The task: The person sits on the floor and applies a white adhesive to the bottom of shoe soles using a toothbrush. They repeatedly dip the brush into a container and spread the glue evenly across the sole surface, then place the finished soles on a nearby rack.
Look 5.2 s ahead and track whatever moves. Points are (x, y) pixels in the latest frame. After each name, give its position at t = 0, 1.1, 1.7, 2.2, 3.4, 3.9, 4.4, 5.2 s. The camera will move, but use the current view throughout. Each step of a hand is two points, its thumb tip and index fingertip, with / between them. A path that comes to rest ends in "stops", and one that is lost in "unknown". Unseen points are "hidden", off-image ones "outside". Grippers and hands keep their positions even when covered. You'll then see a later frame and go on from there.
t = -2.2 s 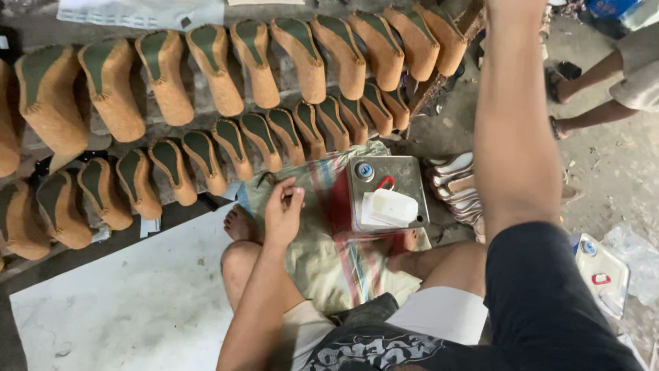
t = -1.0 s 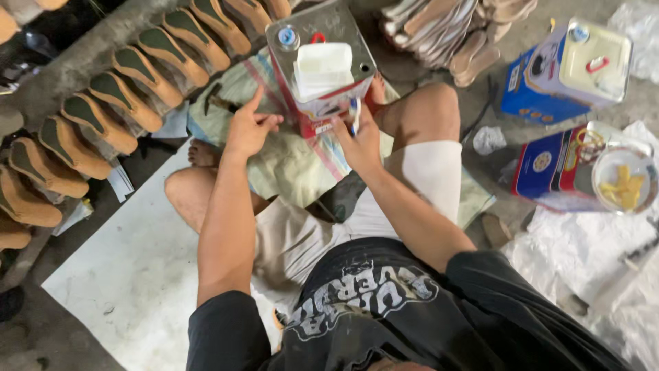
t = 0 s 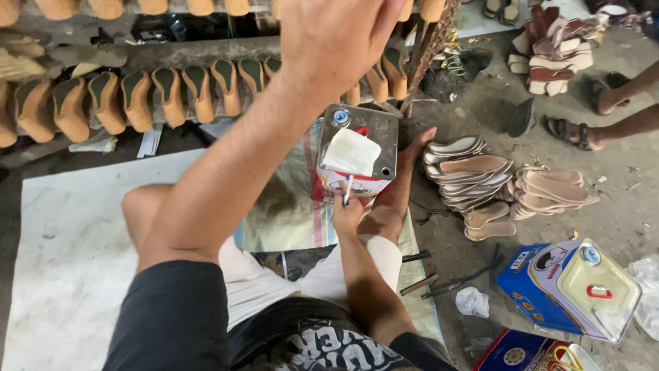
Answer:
blue and white toothbrush: (348, 190) (388, 190) (386, 212) (479, 192) (359, 181) (351, 188) (357, 196) (317, 225)
red metal glue can: (355, 153) (339, 147) (314, 165) (310, 175) stops
cork wedge sole with green bottom: hidden hidden hidden hidden (156, 248) (260, 245) (277, 243) (286, 219)
right hand: (338, 189)/(343, 179) (380, 178)/(378, 171) (378, 194)/(380, 192) (452, 179)/(448, 195) (367, 186)/(362, 179) (358, 191)/(356, 186) (368, 201)/(366, 196) (332, 233)/(331, 224)

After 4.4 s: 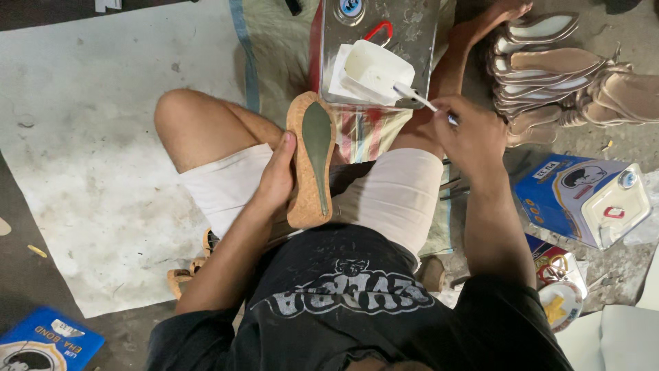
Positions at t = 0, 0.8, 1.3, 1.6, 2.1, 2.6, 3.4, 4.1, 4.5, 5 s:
blue and white toothbrush: (424, 102) (369, 152) (370, 169) (377, 156) (382, 155) (371, 171) (417, 90) (418, 84) (362, 163) (356, 167)
cork wedge sole with green bottom: (311, 159) (334, 158) (335, 169) (339, 178) (334, 174) (335, 172) (326, 178) (300, 155) (316, 168) (325, 171)
left hand: (287, 135)/(319, 140) (313, 176)/(311, 116) (310, 174)/(317, 119) (317, 175)/(328, 125) (315, 163)/(325, 115) (315, 156)/(326, 111) (302, 158)/(337, 166) (273, 141)/(313, 156) (293, 168)/(324, 179) (303, 175)/(327, 187)
right hand: (439, 113)/(437, 103) (388, 166)/(389, 154) (390, 165)/(391, 159) (394, 157)/(394, 152) (396, 155)/(396, 149) (389, 164)/(387, 159) (420, 96)/(424, 89) (429, 87)/(431, 80) (371, 166)/(371, 156) (368, 168)/(368, 162)

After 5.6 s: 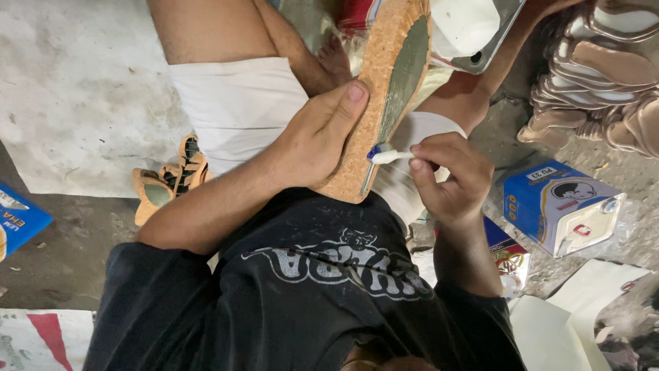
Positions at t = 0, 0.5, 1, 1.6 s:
blue and white toothbrush: (402, 156) (479, 119) (440, 127) (436, 115)
cork wedge sole with green bottom: (383, 98) (355, 77) (372, 48) (375, 35)
left hand: (359, 91)/(383, 114) (332, 42)/(372, 57) (341, 15)/(375, 15) (359, 35)/(391, 27)
right hand: (413, 154)/(417, 148) (450, 136)/(459, 118) (389, 136)/(415, 97) (386, 119)/(405, 88)

